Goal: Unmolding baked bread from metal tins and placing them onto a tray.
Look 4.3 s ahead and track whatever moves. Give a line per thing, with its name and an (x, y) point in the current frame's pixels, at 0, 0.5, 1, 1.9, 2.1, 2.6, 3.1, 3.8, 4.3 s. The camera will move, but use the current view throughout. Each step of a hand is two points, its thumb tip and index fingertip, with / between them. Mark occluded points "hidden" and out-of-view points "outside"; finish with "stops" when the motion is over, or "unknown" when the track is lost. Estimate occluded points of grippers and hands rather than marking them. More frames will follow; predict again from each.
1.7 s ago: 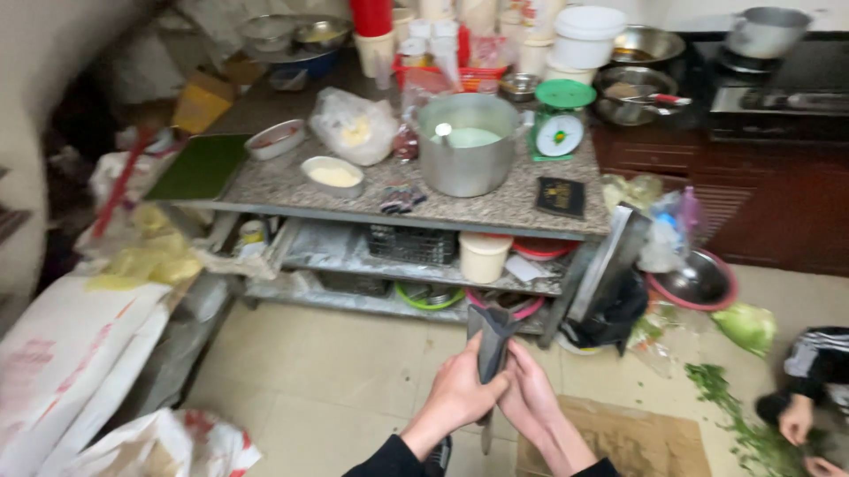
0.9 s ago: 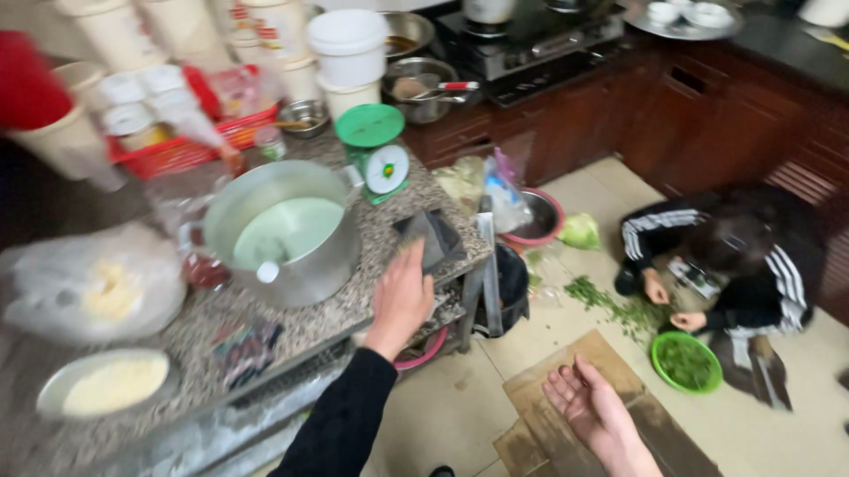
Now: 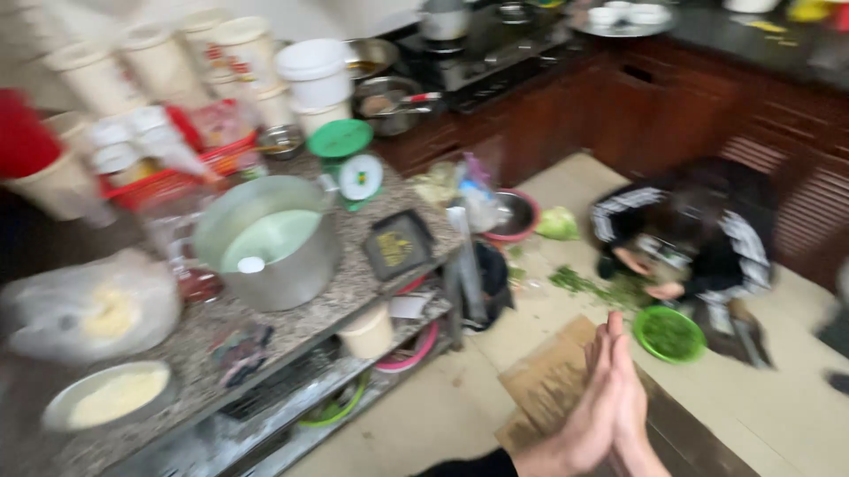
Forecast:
left hand: (631, 387)/(628, 338) (810, 449)/(833, 459) outside unknown
right hand: (628, 344)/(617, 320) outside/(700, 454) outside unknown

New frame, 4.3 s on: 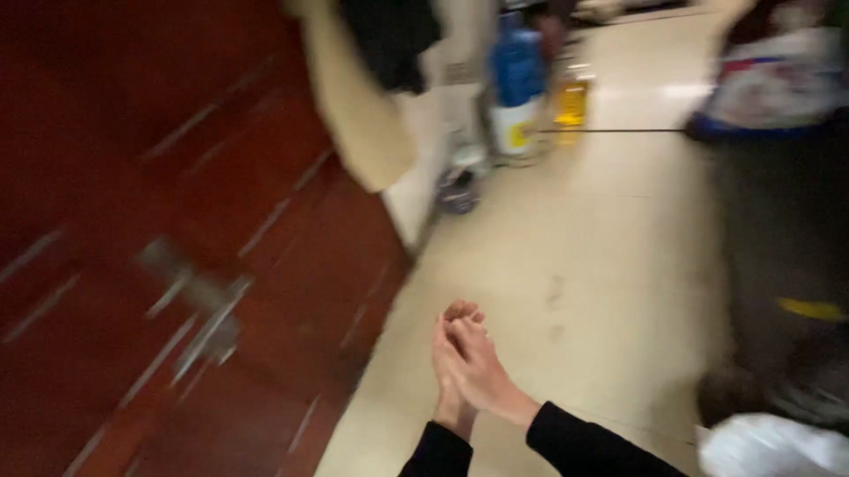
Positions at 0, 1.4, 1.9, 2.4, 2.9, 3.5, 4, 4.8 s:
left hand: (446, 321)/(463, 304) (708, 4)/(711, 19) outside outside outside outside outside outside
right hand: (454, 321)/(456, 327) (728, 34)/(722, 45) outside outside outside outside outside outside

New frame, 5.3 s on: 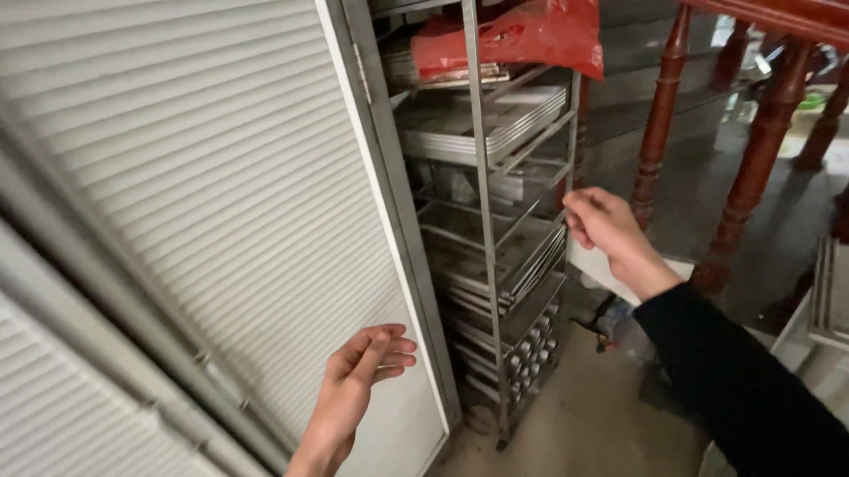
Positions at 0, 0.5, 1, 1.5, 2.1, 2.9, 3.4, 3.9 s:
newspaper-lined metal baking tray: (478, 113) (478, 113) (436, 171) (433, 167) (467, 182) outside hidden hidden
left hand: (382, 332)/(410, 334) (397, 309)/(413, 305) (397, 302)/(409, 299) (426, 309)/(438, 301) (451, 255)/(473, 258) (684, 381)/(663, 375) outside unknown
right hand: (570, 202)/(563, 203) (495, 160)/(491, 166) (491, 182)/(504, 186) (500, 158)/(503, 167) (619, 177)/(614, 184) outside unknown

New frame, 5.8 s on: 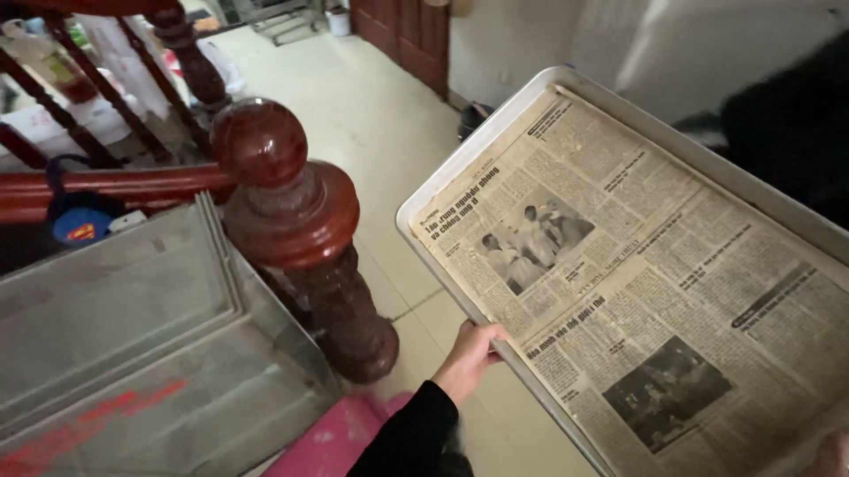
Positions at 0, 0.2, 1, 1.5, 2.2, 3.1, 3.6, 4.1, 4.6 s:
newspaper-lined metal baking tray: (624, 291) (597, 226) (447, 127) (373, 94) (329, 44) outside outside outside outside
left hand: (500, 336)/(503, 326) (477, 267)/(484, 266) (374, 165)/(383, 171) (320, 135)/(325, 138) (280, 64)/(288, 69) (222, 4)/(230, 10) (162, 6)/(169, 16) outside/(120, 1) outside

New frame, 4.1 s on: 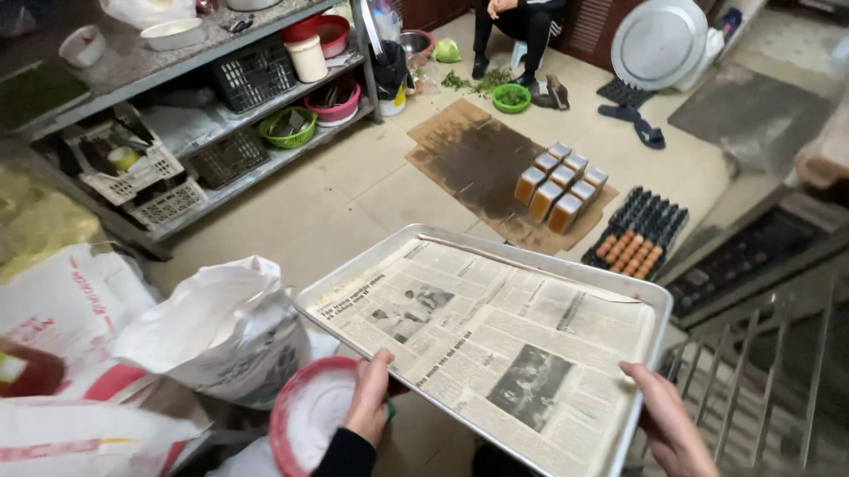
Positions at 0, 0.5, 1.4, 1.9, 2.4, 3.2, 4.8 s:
newspaper-lined metal baking tray: (484, 342) (490, 197) (465, 82) (475, 90) (474, 111) (439, 88) (439, 88)
left hand: (388, 360)/(396, 364) (406, 242)/(412, 250) (415, 127)/(409, 140) (430, 134)/(422, 140) (433, 143)/(427, 145) (433, 146)/(432, 154) unknown
right hand: (628, 370)/(626, 374) (593, 210)/(587, 227) (520, 163)/(517, 179) (516, 172)/(513, 186) (501, 191)/(499, 204) (495, 202)/(497, 215) outside

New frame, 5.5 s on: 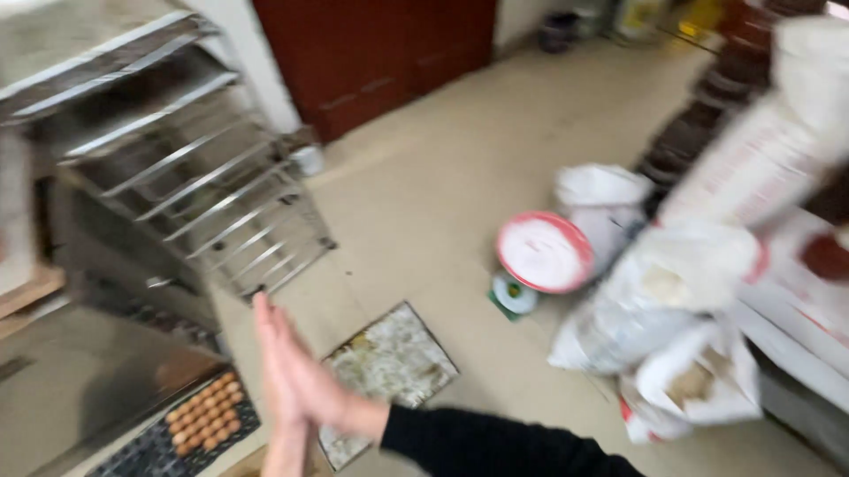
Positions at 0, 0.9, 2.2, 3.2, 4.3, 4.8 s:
left hand: (266, 330)/(271, 299) outside outside outside outside outside
right hand: (290, 331)/(278, 293) outside outside outside outside outside

